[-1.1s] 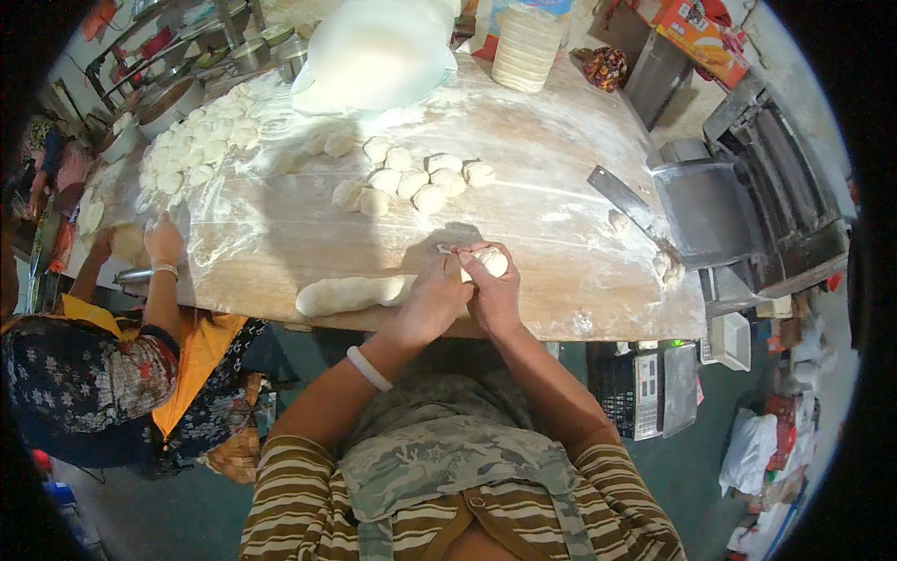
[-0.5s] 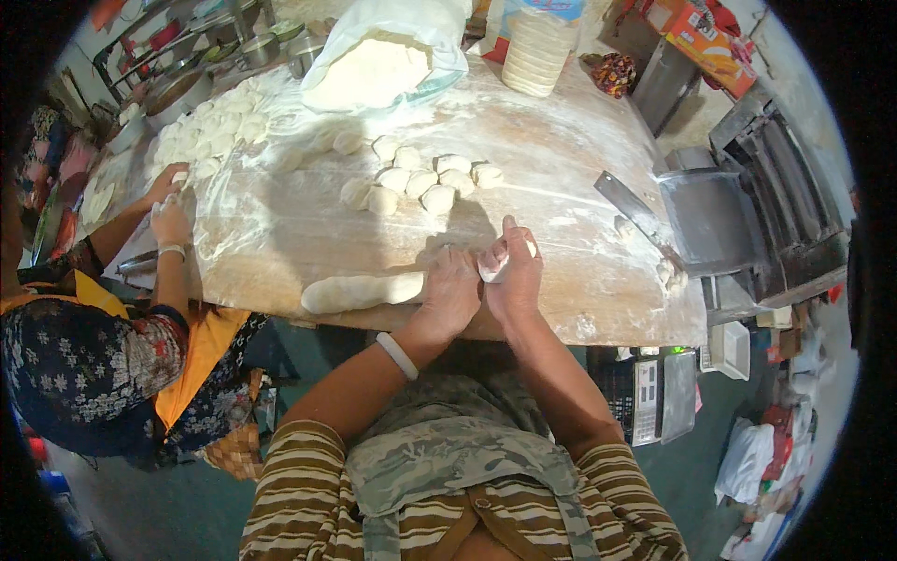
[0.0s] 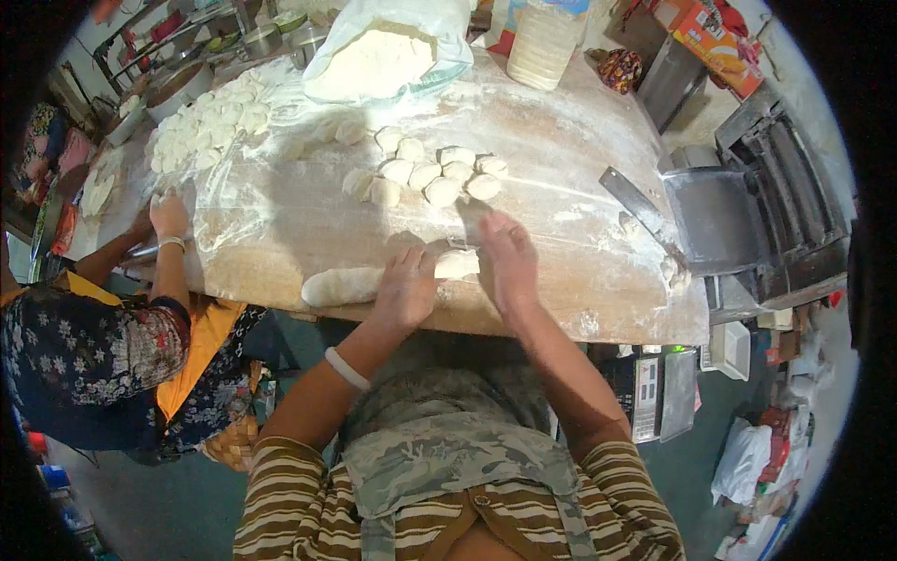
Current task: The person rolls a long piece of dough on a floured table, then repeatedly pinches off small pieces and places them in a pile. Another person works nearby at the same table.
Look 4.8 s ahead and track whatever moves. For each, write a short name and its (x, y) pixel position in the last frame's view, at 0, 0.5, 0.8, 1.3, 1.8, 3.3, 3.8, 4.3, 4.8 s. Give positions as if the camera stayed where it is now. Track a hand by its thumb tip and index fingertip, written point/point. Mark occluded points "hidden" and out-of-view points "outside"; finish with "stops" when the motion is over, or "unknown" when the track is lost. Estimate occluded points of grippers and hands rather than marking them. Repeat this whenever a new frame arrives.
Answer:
long dough log: (390, 279) (380, 281) (372, 285) (381, 275) (382, 279) (384, 287) (386, 277) (420, 253) (427, 258)
small dough piece: hidden (467, 247) (455, 266) (397, 172) stops
small dough piece: hidden hidden hidden hidden (440, 244) (349, 228) stops
small dough piece: hidden hidden hidden hidden hidden (427, 252) (413, 197) stops
left hand: (440, 280)/(430, 260) (441, 274)/(433, 255) (451, 272)/(441, 250) (418, 276)/(406, 253) (422, 269)/(415, 257) (413, 270)/(406, 260) (385, 292)/(370, 261) (408, 279)/(396, 259) (432, 267)/(419, 251)
right hand: (492, 228)/(492, 215) (449, 231)/(457, 228) (456, 216)/(454, 221) (442, 228)/(436, 223) (428, 225)/(434, 223) (420, 213)/(421, 214) (425, 201)/(411, 201) (397, 246)/(405, 239) (423, 208)/(405, 219)

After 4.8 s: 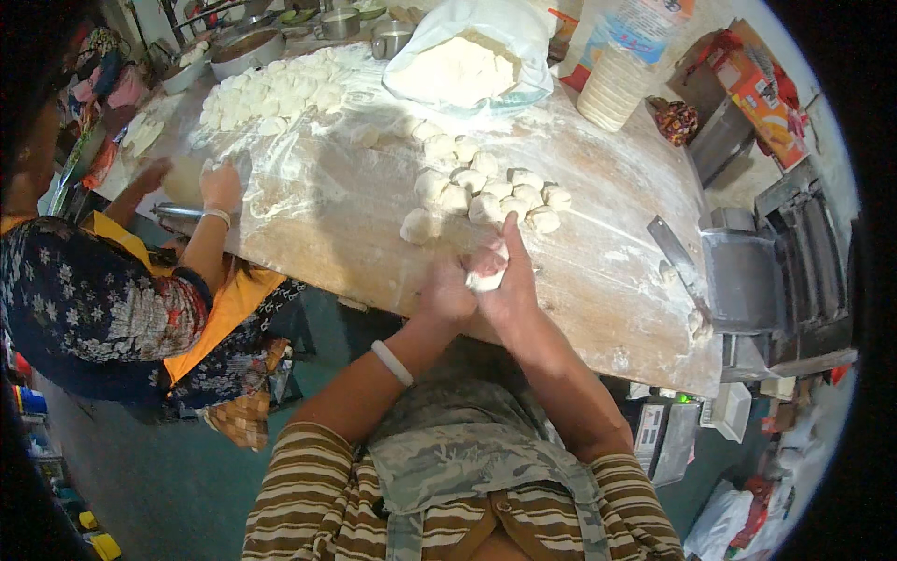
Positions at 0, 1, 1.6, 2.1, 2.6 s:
long dough log: (486, 271) (533, 288) (598, 311) stops
floury dough scrap: (667, 271) (667, 271) (667, 271) (655, 269) (640, 286)
left hand: (490, 279)/(477, 262) (400, 273)/(393, 253) (393, 272)/(390, 253) (390, 271)/(390, 253) (406, 277)/(405, 260)
right hand: (497, 222)/(477, 229) (538, 263)/(531, 260) (605, 296)/(611, 292) (651, 271)/(657, 262) (640, 287)/(643, 280)

